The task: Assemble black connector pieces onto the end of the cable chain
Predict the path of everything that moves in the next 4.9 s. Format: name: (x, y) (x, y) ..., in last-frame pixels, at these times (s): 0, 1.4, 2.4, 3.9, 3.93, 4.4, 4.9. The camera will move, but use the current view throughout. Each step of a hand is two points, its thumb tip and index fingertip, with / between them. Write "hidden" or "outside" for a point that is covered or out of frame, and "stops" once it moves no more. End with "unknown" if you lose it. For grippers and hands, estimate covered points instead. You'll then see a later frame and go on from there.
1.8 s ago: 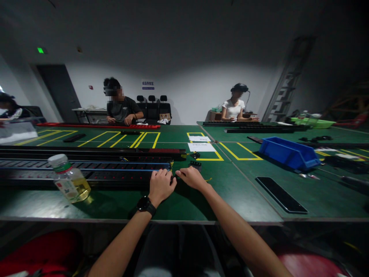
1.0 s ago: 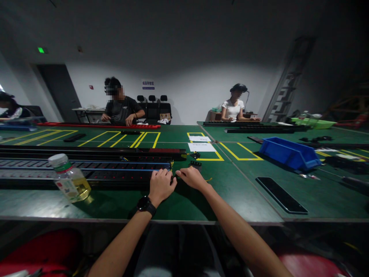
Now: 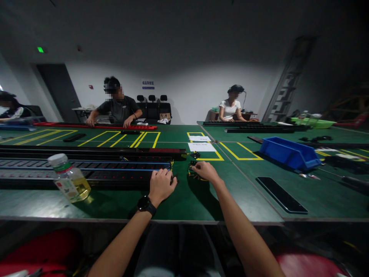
left hand: (175, 177)/(172, 178) (175, 176)/(175, 174) (175, 175)/(177, 173) (171, 174)/(173, 174) (171, 174)/(172, 174) (167, 172)/(169, 170) (165, 169)/(165, 169)

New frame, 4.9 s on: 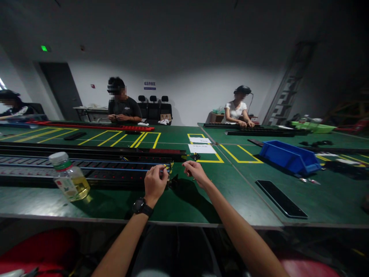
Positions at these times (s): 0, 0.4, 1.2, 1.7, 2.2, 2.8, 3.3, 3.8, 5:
left hand: (165, 170)/(165, 170) (166, 159)/(166, 161) (167, 167)/(169, 165) stops

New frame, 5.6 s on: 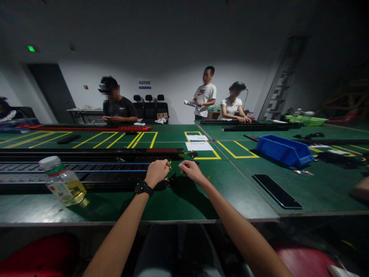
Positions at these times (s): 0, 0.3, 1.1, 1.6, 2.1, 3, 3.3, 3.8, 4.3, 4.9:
right hand: (179, 165)/(179, 169) (179, 166)/(179, 169) (179, 166)/(179, 170) (179, 166)/(179, 170) (179, 167)/(179, 171) (179, 167)/(179, 172) (179, 167)/(180, 172) (193, 161)/(190, 161) (193, 169)/(192, 163) (189, 168)/(188, 167)

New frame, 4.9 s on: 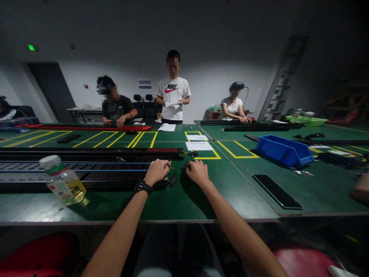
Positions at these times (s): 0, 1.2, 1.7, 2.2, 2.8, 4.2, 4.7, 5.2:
black connector with yellow wire: (187, 167) (185, 169) (183, 170) (183, 170) (182, 170) (182, 168) (178, 169) (176, 169)
right hand: (189, 168)/(189, 167) (184, 172)/(184, 166) (183, 173)/(183, 168) (182, 173)/(184, 169) (181, 173)/(182, 167) (183, 164)/(186, 171) (180, 169)/(182, 172) (180, 171)/(181, 173)

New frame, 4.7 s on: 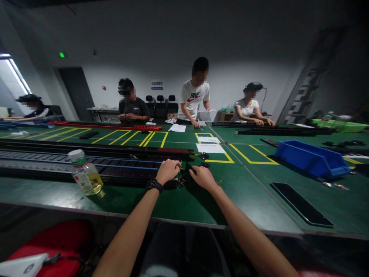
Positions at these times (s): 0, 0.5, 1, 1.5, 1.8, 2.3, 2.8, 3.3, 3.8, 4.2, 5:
right hand: (191, 170)/(192, 173) (191, 171)/(191, 174) (188, 170)/(189, 176) (187, 169)/(189, 177) (187, 169)/(186, 174) (187, 169)/(183, 172) (186, 168)/(183, 172) (185, 169)/(182, 170) stops

